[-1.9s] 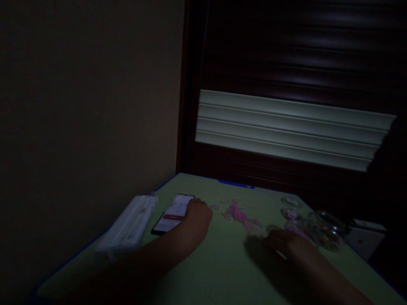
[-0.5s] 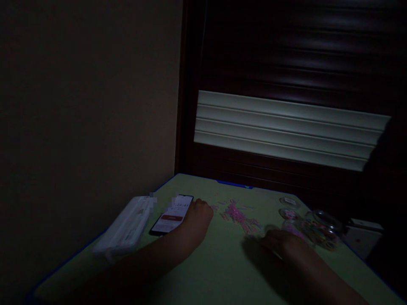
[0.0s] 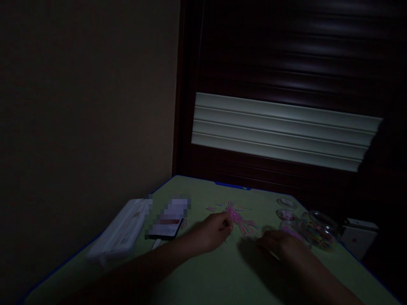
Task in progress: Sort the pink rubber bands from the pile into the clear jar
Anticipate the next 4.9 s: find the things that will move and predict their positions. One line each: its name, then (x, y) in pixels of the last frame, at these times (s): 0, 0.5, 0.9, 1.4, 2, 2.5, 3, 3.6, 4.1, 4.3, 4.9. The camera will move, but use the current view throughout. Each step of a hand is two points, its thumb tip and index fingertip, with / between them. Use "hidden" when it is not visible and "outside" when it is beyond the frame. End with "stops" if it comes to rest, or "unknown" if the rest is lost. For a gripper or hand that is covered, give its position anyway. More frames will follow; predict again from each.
pink rubber band: (230, 225) (239, 232) (248, 238) (251, 239) hidden hidden hidden hidden hidden hidden hidden
right hand: (263, 250)/(260, 259) (266, 250)/(258, 255) (260, 250)/(253, 252) (264, 247)/(257, 253) (268, 240)/(261, 247) (299, 229)/(288, 228) (315, 231)/(309, 239) (288, 230)/(284, 237) (266, 249)/(262, 257) (267, 244)/(263, 254) (267, 248)/(262, 255)

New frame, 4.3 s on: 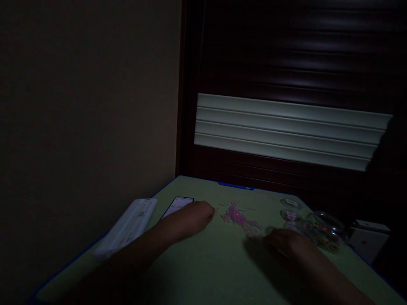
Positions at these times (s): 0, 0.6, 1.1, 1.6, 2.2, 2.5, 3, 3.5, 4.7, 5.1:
left hand: (208, 218)/(208, 226) (186, 218)/(190, 223) (187, 218)/(190, 224) (197, 217)/(197, 222) (225, 229)/(228, 235) (241, 242)/(246, 244) (245, 246)/(249, 247) (244, 250)/(250, 250) stops
right hand: (271, 245)/(267, 254) (271, 248)/(266, 256) (271, 249)/(265, 257) (272, 251)/(265, 258) (271, 248)/(267, 259) (270, 247)/(267, 258) (266, 251)/(259, 257) (265, 253)/(260, 261) (316, 229)/(305, 230) (318, 231)/(312, 239)

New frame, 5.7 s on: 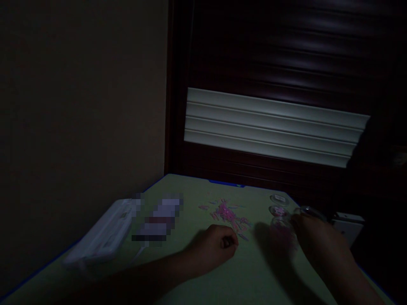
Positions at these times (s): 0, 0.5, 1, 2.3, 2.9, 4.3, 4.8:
pink rubber band: hidden hidden hidden (195, 230) (216, 246) (216, 242) (226, 245)
left hand: (232, 248)/(236, 249) (232, 250)/(237, 250) (203, 226)/(207, 232) (196, 221)/(198, 227) (213, 241)/(221, 245) (215, 237)/(222, 241) (225, 238)/(228, 239)
right hand: (301, 225)/(295, 232) (265, 239)/(260, 248) (262, 243)/(257, 252) (259, 244)/(256, 253) (259, 244)/(255, 252) (259, 244)/(254, 251) (261, 246)/(256, 255)

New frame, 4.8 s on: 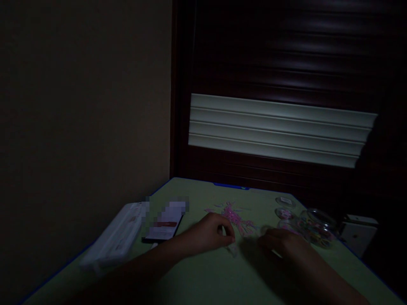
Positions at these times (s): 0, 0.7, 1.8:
pink rubber band: (233, 248) (244, 235) (245, 243)
left hand: (232, 241)/(234, 242) (244, 236)/(240, 237) (251, 245)/(244, 245)
right hand: (268, 250)/(264, 259) (262, 248)/(255, 251) (265, 249)/(258, 253)

